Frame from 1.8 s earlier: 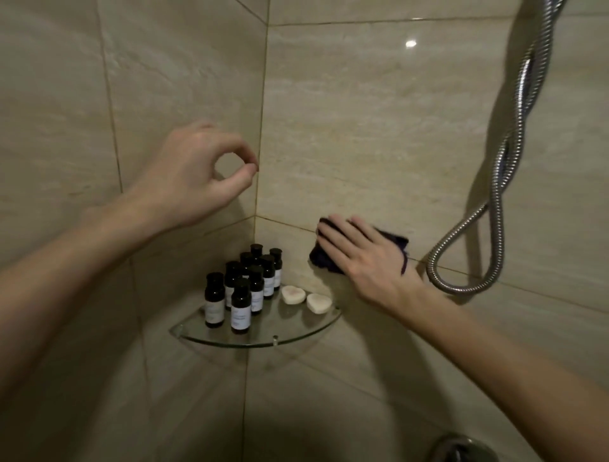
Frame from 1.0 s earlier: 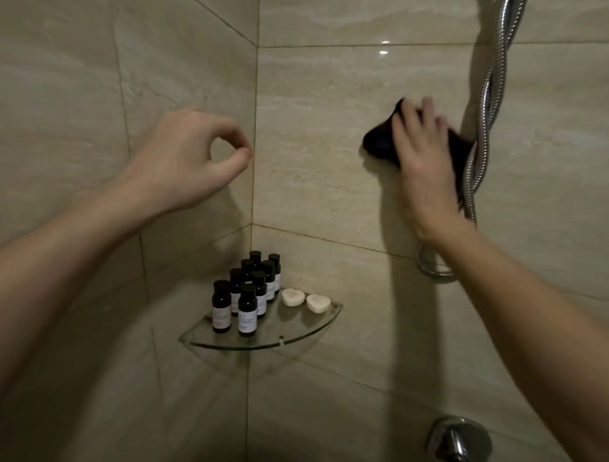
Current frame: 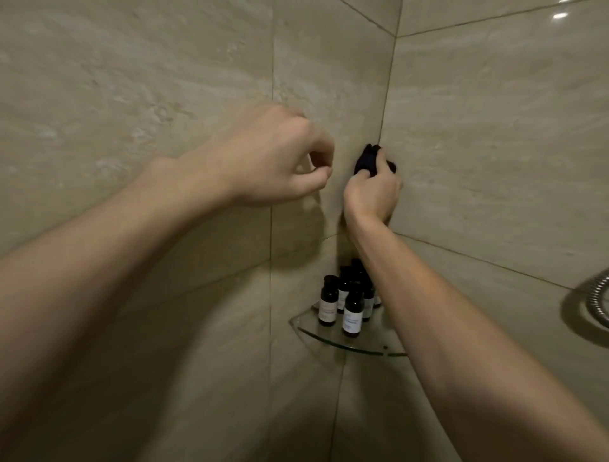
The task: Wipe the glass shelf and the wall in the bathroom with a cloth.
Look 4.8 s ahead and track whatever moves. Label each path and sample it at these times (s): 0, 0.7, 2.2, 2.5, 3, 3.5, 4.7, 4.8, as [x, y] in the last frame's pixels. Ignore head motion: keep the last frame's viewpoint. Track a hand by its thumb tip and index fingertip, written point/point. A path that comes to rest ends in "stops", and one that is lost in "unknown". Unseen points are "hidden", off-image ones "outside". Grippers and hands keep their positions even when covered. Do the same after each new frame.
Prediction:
dark navy cloth: [372, 162] [276, 249] [384, 334] [396, 337] [383, 332] [405, 384] [447, 280] [432, 282]
left hand: [337, 167]/[326, 175] [329, 181]/[327, 185] [314, 353]/[310, 316] [312, 355]/[313, 317] [317, 352]/[312, 317] [323, 335]/[325, 326] [430, 326]/[434, 314] [430, 329]/[433, 316]
right hand: [368, 174]/[385, 151] [251, 273]/[272, 221] [399, 351]/[398, 329] [413, 352]/[408, 328] [399, 343]/[390, 316] [417, 366]/[411, 346] [466, 286]/[461, 260] [454, 269]/[445, 258]

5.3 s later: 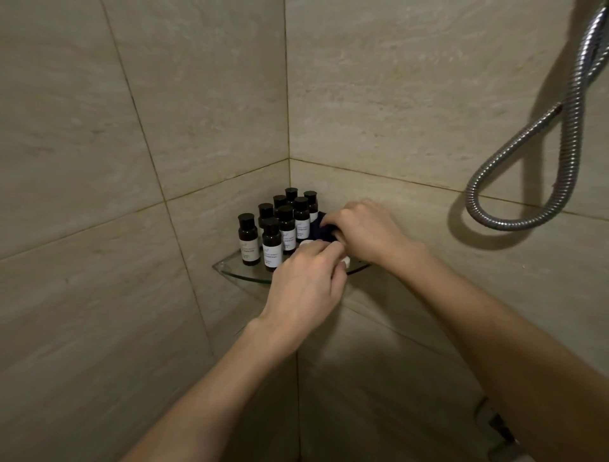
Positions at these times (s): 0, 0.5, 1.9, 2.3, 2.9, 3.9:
dark navy cloth: [324, 230] [371, 257] [291, 280] [375, 272] [292, 261] [220, 330]
small white heart-shaped soap: [306, 244] hidden [325, 235] stops
small white heart-shaped soap: [345, 261] [345, 261] [348, 244] stops
left hand: [341, 260]/[340, 256] [341, 258]/[344, 248] [255, 293]/[264, 285] [226, 285]/[232, 266] [208, 297]/[230, 267] [190, 369]/[199, 367]
right hand: [332, 225]/[318, 222] [378, 245]/[354, 243] [351, 269]/[284, 261] [431, 270]/[404, 303] [298, 256]/[285, 237] [209, 366]/[208, 323]

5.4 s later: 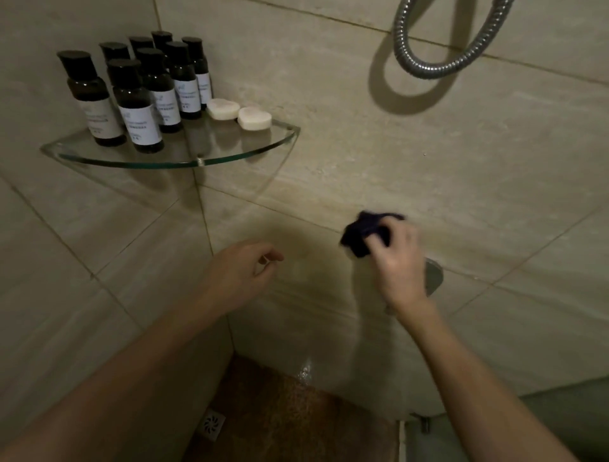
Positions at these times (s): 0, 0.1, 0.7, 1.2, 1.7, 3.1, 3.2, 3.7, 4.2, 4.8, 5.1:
dark navy cloth: [366, 233] [335, 237] [333, 284] [293, 218] [185, 179] [257, 250] [337, 260] [436, 294] [418, 317] [400, 285] [320, 321]
left hand: [275, 260]/[283, 255] [264, 261]/[272, 257] [249, 291]/[259, 290] [224, 272]/[233, 271] [110, 271]/[117, 267] [217, 270]/[229, 262] [260, 276]/[270, 272] [318, 302]/[328, 301] [270, 287]/[282, 285] [236, 293]/[247, 289] [207, 305]/[220, 301]
right hand: [364, 231]/[366, 220] [330, 241]/[334, 229] [340, 297]/[343, 284] [292, 214]/[294, 207] [197, 183]/[199, 175] [255, 253]/[258, 240] [330, 265]/[343, 250] [441, 301]/[449, 284] [420, 316]/[415, 307] [386, 298]/[381, 288] [334, 320]/[327, 308]

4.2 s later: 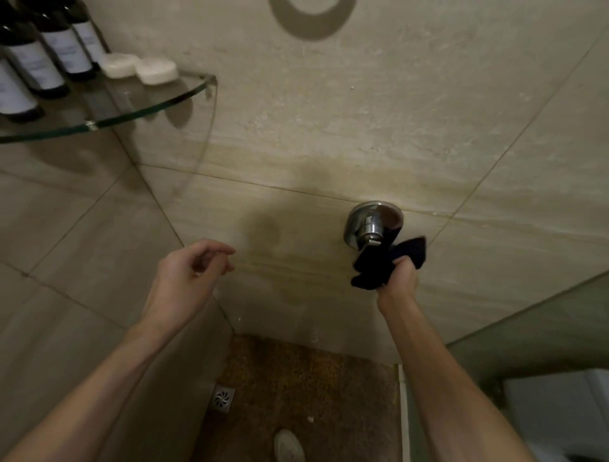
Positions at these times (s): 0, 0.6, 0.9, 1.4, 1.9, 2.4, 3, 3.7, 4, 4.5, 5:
dark navy cloth: [385, 263] [364, 234] [291, 283] [27, 224] [84, 246] [117, 331] outside hidden hidden hidden hidden
left hand: [220, 255]/[233, 251] [184, 267]/[196, 261] [156, 284]/[170, 278] outside outside [20, 381]/[31, 365] outside unknown
right hand: [386, 261]/[383, 254] [351, 250]/[346, 241] [303, 279]/[296, 269] [11, 251]/[42, 219] [79, 264]/[105, 237] [116, 320]/[115, 316] outside unknown

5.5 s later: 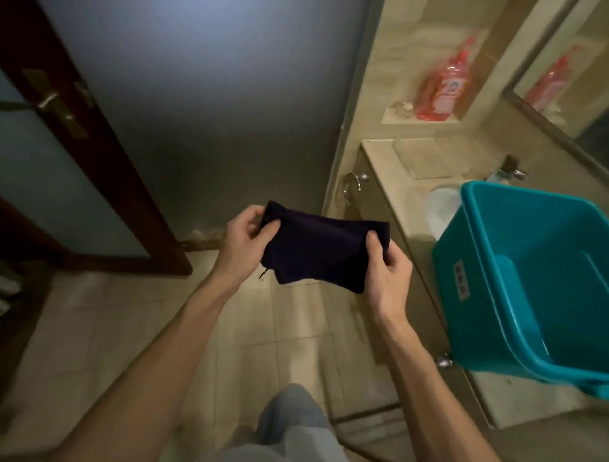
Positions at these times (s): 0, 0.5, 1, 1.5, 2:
dark navy cloth: [322, 250] [377, 167] [400, 169] [403, 176] [411, 191]
left hand: [276, 222]/[278, 218] [346, 146]/[347, 149] [389, 143]/[386, 152] [406, 155]/[404, 162] [407, 183]/[416, 185]
right hand: [373, 233]/[355, 241] [415, 171]/[408, 170] [431, 173]/[421, 185] [426, 189]/[421, 192] [421, 200]/[426, 203]

